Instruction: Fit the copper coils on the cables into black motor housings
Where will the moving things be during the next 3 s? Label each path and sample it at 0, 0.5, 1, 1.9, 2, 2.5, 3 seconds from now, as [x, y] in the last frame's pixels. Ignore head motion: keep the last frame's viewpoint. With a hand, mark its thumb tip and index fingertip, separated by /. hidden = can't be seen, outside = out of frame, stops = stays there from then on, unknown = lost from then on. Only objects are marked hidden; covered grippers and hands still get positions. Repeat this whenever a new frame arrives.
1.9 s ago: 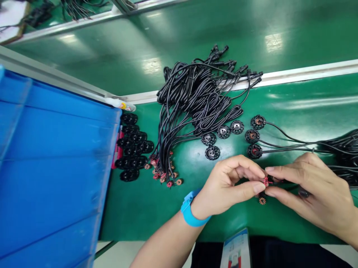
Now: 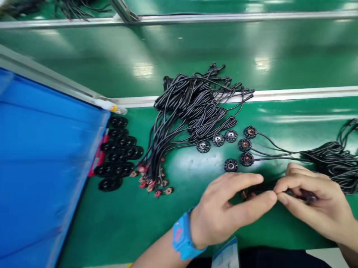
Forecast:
thin screwdriver with dark handle: [308, 197] [304, 202] [304, 203] [308, 209] [306, 207] [289, 192] [304, 165]
black cable with red copper coil: [276, 193] [266, 192] [267, 193] [268, 193] [268, 193] [257, 179] [253, 178]
round black motor housing: [230, 165] [230, 165] [230, 165] [230, 165] [230, 165] [232, 168] [250, 178]
left hand: [259, 199]/[265, 197] [274, 204]/[266, 193] [269, 202]/[264, 195] [273, 206]/[265, 192] [262, 197]/[257, 181] [233, 179]/[233, 163] [257, 186]/[250, 174]
right hand: [281, 192]/[279, 192] [272, 193]/[269, 188] [270, 195]/[269, 189] [275, 194]/[272, 192] [276, 192]/[274, 193] [263, 180]/[263, 182] [263, 182]/[261, 182]

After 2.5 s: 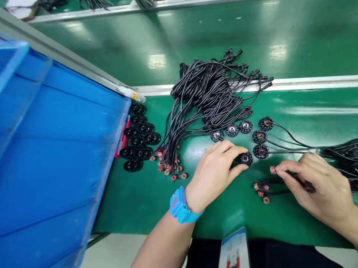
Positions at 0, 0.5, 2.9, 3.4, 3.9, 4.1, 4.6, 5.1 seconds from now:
thin screwdriver with dark handle: [309, 185] [329, 159] [310, 172] [303, 172] [319, 163] [325, 160] [297, 182] hidden
black cable with red copper coil: [274, 170] [268, 170] [269, 169] [270, 168] [264, 146] stops
black cable with copper coil: [257, 186] [257, 186] [257, 186] [257, 186] [257, 186] [257, 186] [262, 176] [262, 169]
round black motor housing: [245, 159] [264, 169] [268, 171] [268, 169] [262, 146] stops
left hand: [246, 169]/[247, 154] [270, 178]/[263, 165] [270, 179]/[265, 168] [270, 177]/[265, 167] [263, 160]/[253, 158] [269, 172]/[257, 165] [264, 186]/[267, 164] [263, 172]/[260, 163]
right hand: [280, 171]/[279, 173] [278, 174]/[276, 174] [300, 184]/[317, 193] [291, 178]/[309, 189] unknown

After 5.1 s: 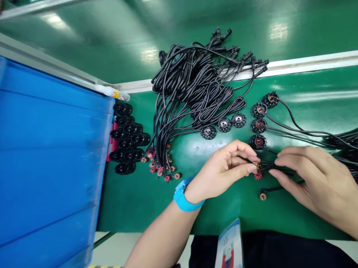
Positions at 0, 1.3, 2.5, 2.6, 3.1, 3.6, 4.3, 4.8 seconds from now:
thin screwdriver with dark handle: hidden [295, 172] [292, 172] [292, 172] [291, 172] [300, 179] [323, 156] [325, 155]
black cable with copper coil: [257, 167] [260, 167] [257, 164] [256, 163] [260, 166] [261, 169] [266, 175] [267, 175]
black cable with red copper coil: [258, 175] [258, 175] [265, 164] [262, 167] hidden hidden hidden hidden
left hand: [258, 170]/[254, 160] [260, 173]/[256, 167] [257, 169]/[248, 151] [257, 167]/[247, 151] [262, 174]/[256, 168] [265, 176]/[260, 176] [270, 184]/[263, 182] [272, 183]/[255, 170]
right hand: [277, 174]/[276, 167] [271, 177]/[274, 162] [271, 169]/[273, 170] [268, 174]/[270, 175] [267, 173]/[270, 159] [271, 179]/[268, 166] [275, 176]/[273, 174] [275, 177]/[275, 173]

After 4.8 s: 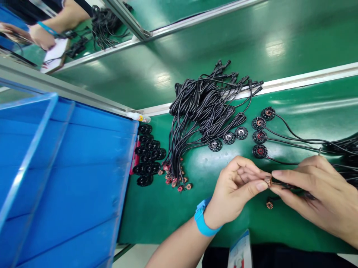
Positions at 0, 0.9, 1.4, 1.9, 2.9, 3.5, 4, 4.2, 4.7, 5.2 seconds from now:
thin screwdriver with dark handle: [318, 160] [305, 178] [311, 183] [300, 186] [327, 156] [330, 153] [335, 183] [322, 151] [318, 148] [314, 147]
black cable with copper coil: [268, 181] [267, 179] [267, 178] [267, 179] outside outside [296, 176] [267, 173] [261, 168] hidden
round black motor housing: [229, 138] [229, 138] [229, 138] [229, 138] hidden [234, 151] [238, 155] [245, 165] [255, 168] [262, 171]
round black motor housing: [215, 145] [215, 145] [215, 145] [215, 145] hidden hidden [222, 154] [222, 154] [224, 154] [227, 154]
left hand: [272, 188]/[257, 176] [267, 187]/[260, 176] [266, 187]/[259, 177] [268, 186]/[250, 172] [247, 159]/[238, 131] [241, 176]/[239, 149] [237, 163]/[237, 149] [246, 175]/[247, 157] [254, 176]/[259, 161] [259, 176]/[266, 163]
right hand: [277, 183]/[275, 178] [282, 179]/[270, 173] [280, 179]/[277, 179] [269, 193]/[271, 166] outside/[357, 155] outside [297, 180]/[289, 176] [275, 174]/[274, 172] [270, 173]/[266, 171] [280, 177]/[268, 172]

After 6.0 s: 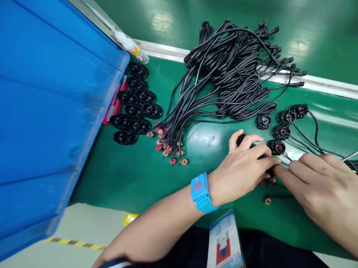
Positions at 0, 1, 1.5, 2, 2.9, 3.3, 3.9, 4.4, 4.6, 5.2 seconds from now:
thin screwdriver with dark handle: [346, 159] hidden hidden [315, 178] [313, 175] [321, 183] [333, 195] [332, 201] [333, 203] [336, 209]
black cable with copper coil: hidden [272, 167] [273, 168] [274, 167] [274, 166] [275, 149] stops
black cable with red copper coil: [272, 180] [272, 180] [272, 180] [272, 180] [272, 180] [272, 180] [300, 185] [293, 180] [294, 182] [298, 188]
round black motor housing: [271, 170] [271, 167] [272, 167] [272, 167] [271, 166] [273, 149] stops
left hand: [266, 170]/[278, 163] [267, 169]/[272, 165] [267, 168]/[272, 163] [267, 170]/[272, 163] [267, 170]/[273, 162] [269, 154]/[269, 149] [292, 196]/[290, 169] [284, 177]/[284, 176] [287, 179]/[284, 178] [286, 178]/[287, 188]

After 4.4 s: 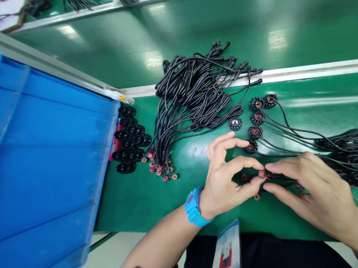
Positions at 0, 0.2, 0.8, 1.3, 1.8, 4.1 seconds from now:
thin screwdriver with dark handle: [299, 186] [300, 188] [301, 193] [304, 199] outside [302, 174]
black cable with red copper coil: [262, 173] [263, 175] [266, 180] [263, 181] outside [257, 165]
round black motor housing: [220, 147] [220, 147] [220, 147] [220, 147] [218, 144] [259, 167]
left hand: [259, 172]/[258, 170] [261, 173]/[258, 172] [258, 173]/[259, 182] [256, 172]/[261, 191] [225, 150]/[217, 139] [257, 173]/[261, 177]
right hand: [269, 183]/[271, 172] [274, 178]/[272, 178] [268, 184]/[268, 174] [274, 182]/[269, 185] [355, 154]/[338, 162] [299, 191]/[309, 187]

